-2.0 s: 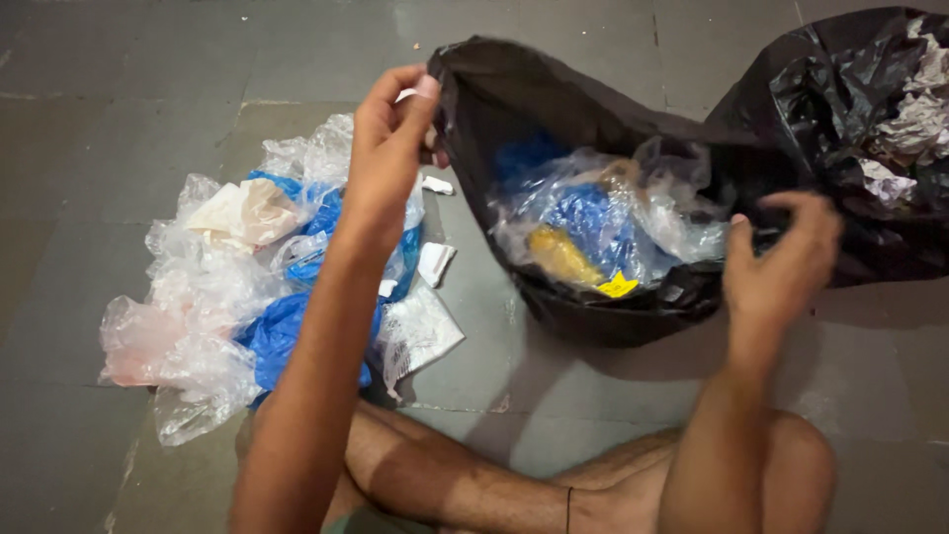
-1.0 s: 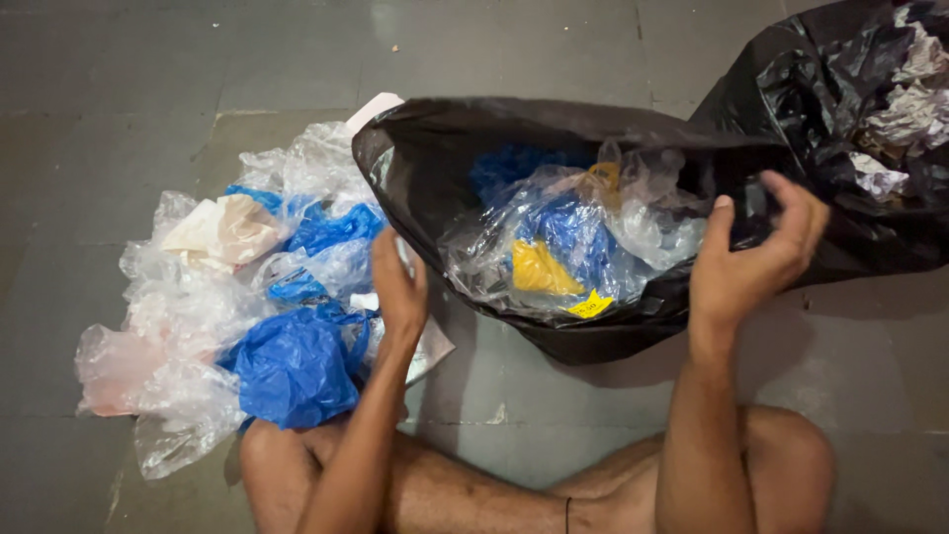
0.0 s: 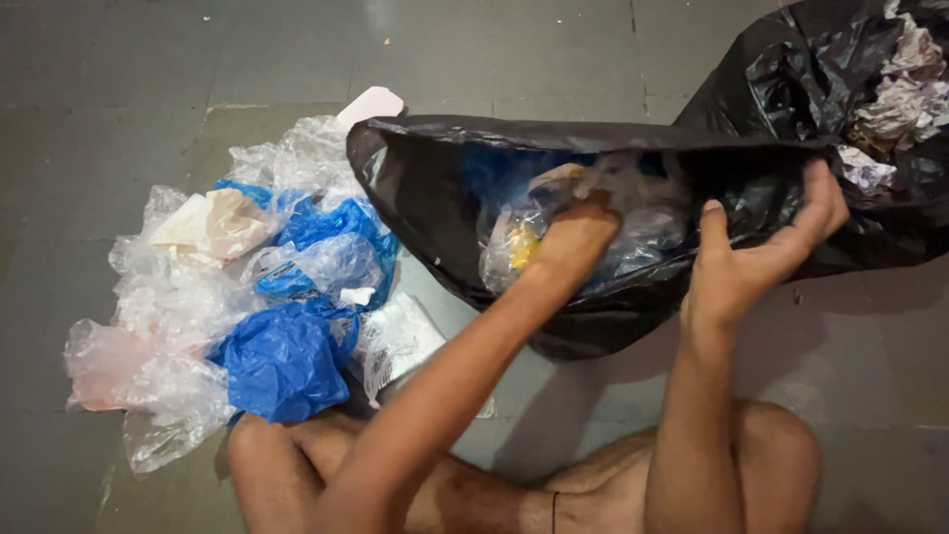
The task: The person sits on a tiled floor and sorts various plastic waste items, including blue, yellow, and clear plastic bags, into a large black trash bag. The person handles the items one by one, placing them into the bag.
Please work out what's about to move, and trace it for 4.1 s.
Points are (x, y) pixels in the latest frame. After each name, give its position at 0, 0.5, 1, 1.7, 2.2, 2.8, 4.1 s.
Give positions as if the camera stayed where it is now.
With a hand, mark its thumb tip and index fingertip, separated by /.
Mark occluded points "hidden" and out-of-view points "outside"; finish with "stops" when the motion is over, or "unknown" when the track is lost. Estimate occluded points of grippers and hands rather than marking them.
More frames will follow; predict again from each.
left hand: (591, 234)/(602, 225) (605, 229)/(602, 204) (421, 210)/(416, 185) (456, 223)/(458, 201) (432, 263)/(440, 233) (499, 195)/(473, 173) (564, 210)/(570, 190)
right hand: (710, 213)/(808, 169) (723, 229)/(836, 183) (713, 216)/(818, 173) (706, 211)/(806, 166) (709, 213)/(802, 175) stops

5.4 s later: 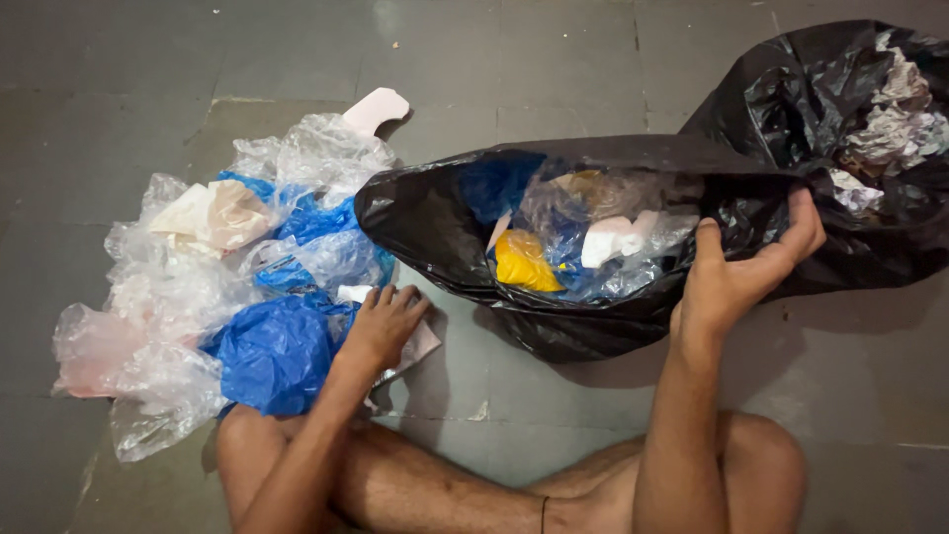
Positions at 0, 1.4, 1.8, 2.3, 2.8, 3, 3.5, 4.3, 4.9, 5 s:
flat white plastic packet: (412, 341) (616, 202) (622, 223) (627, 235) (605, 243) stops
white plastic netting: (390, 346) (390, 346) (390, 346) (390, 346) (390, 346) (390, 346) (401, 359) (418, 310) (488, 320) (486, 327)
clear and blue plastic wrapper: (282, 274) (282, 274) (282, 274) (282, 274) (282, 274) (282, 274) (282, 274) (334, 282) (437, 290) (437, 290)
left hand: (392, 344)/(424, 303) (570, 227)/(596, 177) (606, 252)/(609, 224) (599, 259)/(607, 242) (580, 271)/(581, 242) (448, 298)/(443, 295) (406, 343)/(418, 326) (417, 290)/(411, 266) (412, 274)/(404, 245) (428, 285)/(409, 248)
right hand: (705, 223)/(792, 194) (709, 216)/(797, 183) (710, 217)/(798, 187) (692, 218)/(722, 192) (701, 240)/(780, 199) (696, 235)/(768, 194) (697, 225)/(749, 217) (418, 330)/(434, 286) (507, 299)/(506, 288) (503, 302)/(503, 295)

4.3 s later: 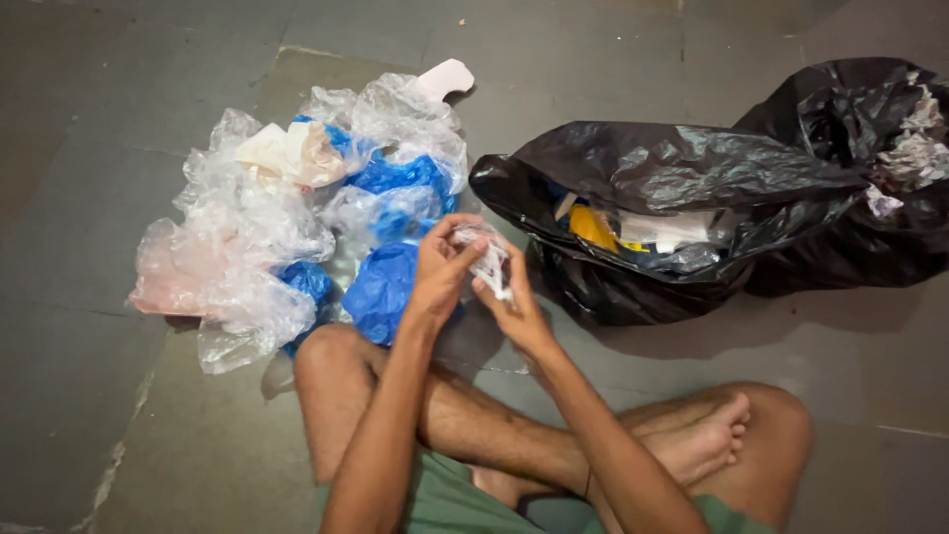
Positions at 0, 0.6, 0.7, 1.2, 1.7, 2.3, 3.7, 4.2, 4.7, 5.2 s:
large black trash bag: (645, 220) (645, 220) (645, 220) (645, 220) (613, 175) (657, 191) (607, 184) (596, 179) (580, 176) (560, 159)
white plastic netting: (486, 260) (546, 279) (546, 284) (593, 265) (676, 133) (683, 165) hidden hidden hidden hidden
clear and blue plastic wrapper: (397, 225) (485, 252) (485, 252) (485, 252) (485, 252) (485, 252) (632, 185) (682, 152) (646, 186) (666, 216)
left hand: (484, 243)/(478, 222) (476, 230)/(468, 204) (490, 241)/(476, 207) (468, 205)/(450, 195) (500, 172)/(483, 87) (488, 186)/(488, 161) (511, 155)/(492, 150) (504, 174)/(481, 101) (499, 181)/(476, 90) (466, 153)/(452, 73)
right hand: (477, 279)/(495, 244) (559, 265)/(560, 255) (557, 266)/(558, 260) (615, 261)/(619, 257) (661, 161)/(678, 138) (681, 199)/(683, 188) (592, 192)/(590, 160) (690, 150)/(677, 113) (622, 189)/(650, 154) (641, 192)/(679, 172)

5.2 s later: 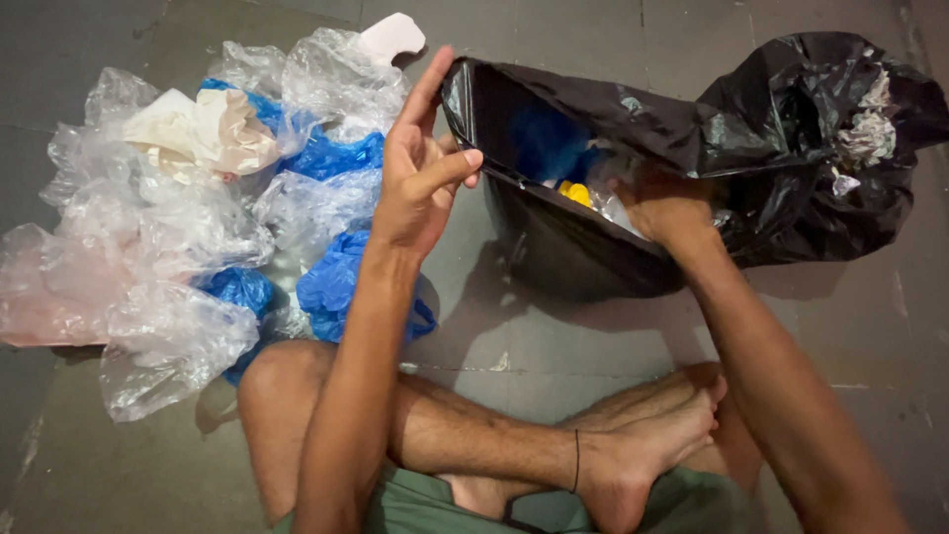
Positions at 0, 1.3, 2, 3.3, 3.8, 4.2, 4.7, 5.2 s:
large black trash bag: (593, 178) (605, 179) (612, 198) (612, 198) (622, 184) (617, 176) (625, 150) (668, 173)
small clear plastic bag: (322, 211) (295, 216) (410, 132) (660, 215) (633, 195) (613, 189) (643, 164) (643, 164)
left hand: (477, 163)/(448, 54) (387, 179)/(373, 139) (368, 108)/(360, 102) (504, 302)/(511, 278) (606, 259)/(595, 238) (645, 278)/(637, 272) (627, 233)/(620, 226) (555, 164)/(543, 160)
right hand: (613, 184)/(643, 161) (594, 210)/(603, 169) (581, 202)/(608, 167) (629, 176)/(635, 193) (597, 189)/(619, 151) (613, 229)/(603, 177) (621, 207)/(605, 128) (773, 250)/(778, 220)

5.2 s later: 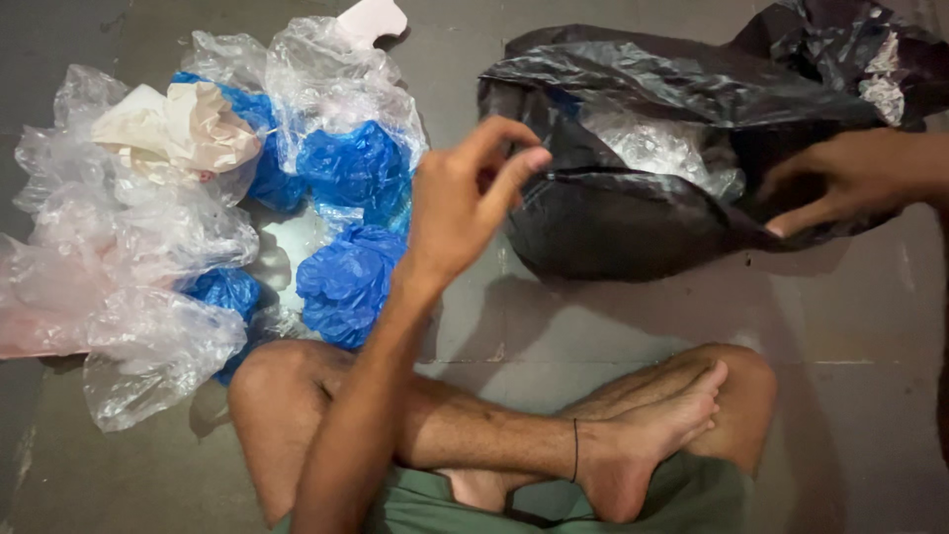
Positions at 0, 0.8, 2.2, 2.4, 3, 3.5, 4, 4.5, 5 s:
large black trash bag: (660, 156) (667, 154) (667, 154) (667, 154) (667, 154) (667, 154) (667, 154) (654, 156) (627, 164)
small white foam piece: (428, 239) (428, 237) (675, 135) (672, 152) (664, 154) (653, 157) (653, 157) hidden hidden
crumpled blue plastic bag: (354, 172) (354, 172) (348, 163) (356, 162) (393, 152) (433, 100) (471, 134) (612, 133) (644, 165)
left hand: (540, 151)/(528, 147) (442, 230)/(446, 230) (393, 165)/(397, 151) (387, 177)/(386, 159) (374, 150)/(369, 130) (371, 136)/(367, 98) (413, 162)/(415, 112) (512, 185)/(508, 131) (495, 182)/(489, 86)
right hand: (773, 229)/(778, 197) (574, 146)/(601, 134) (662, 140)/(697, 127) (668, 158)/(687, 139) (640, 171)/(653, 156) (524, 157)/(564, 68) (510, 165)/(486, 105) (635, 165)/(608, 133) (643, 168)/(651, 157)

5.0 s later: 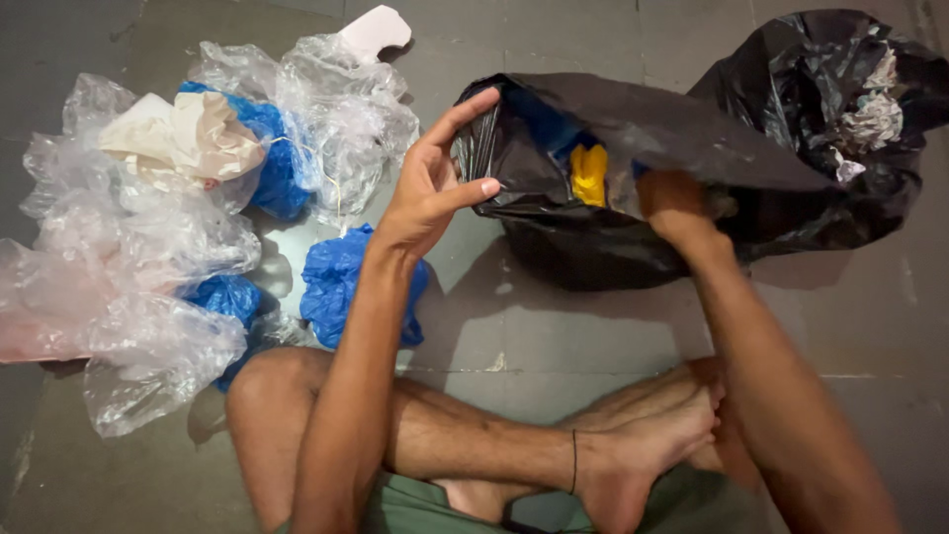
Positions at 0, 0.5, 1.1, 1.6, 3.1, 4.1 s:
large black trash bag: (630, 178) (611, 174) (613, 187) (613, 187) (623, 182) (625, 179)
crumpled clear plastic bag: (347, 95) (347, 95) (347, 95) (343, 116) (611, 167) (612, 154)
left hand: (498, 193)/(493, 98) (459, 161)/(438, 87) (368, 191)/(345, 162) (372, 132)/(347, 114) (502, 212)/(494, 108) (505, 229)/(502, 100)
right hand: (646, 177)/(654, 166) (623, 184)/(630, 169) (628, 189)/(634, 157) (550, 209)/(559, 191) (637, 159)/(629, 146) (593, 172)/(605, 163)

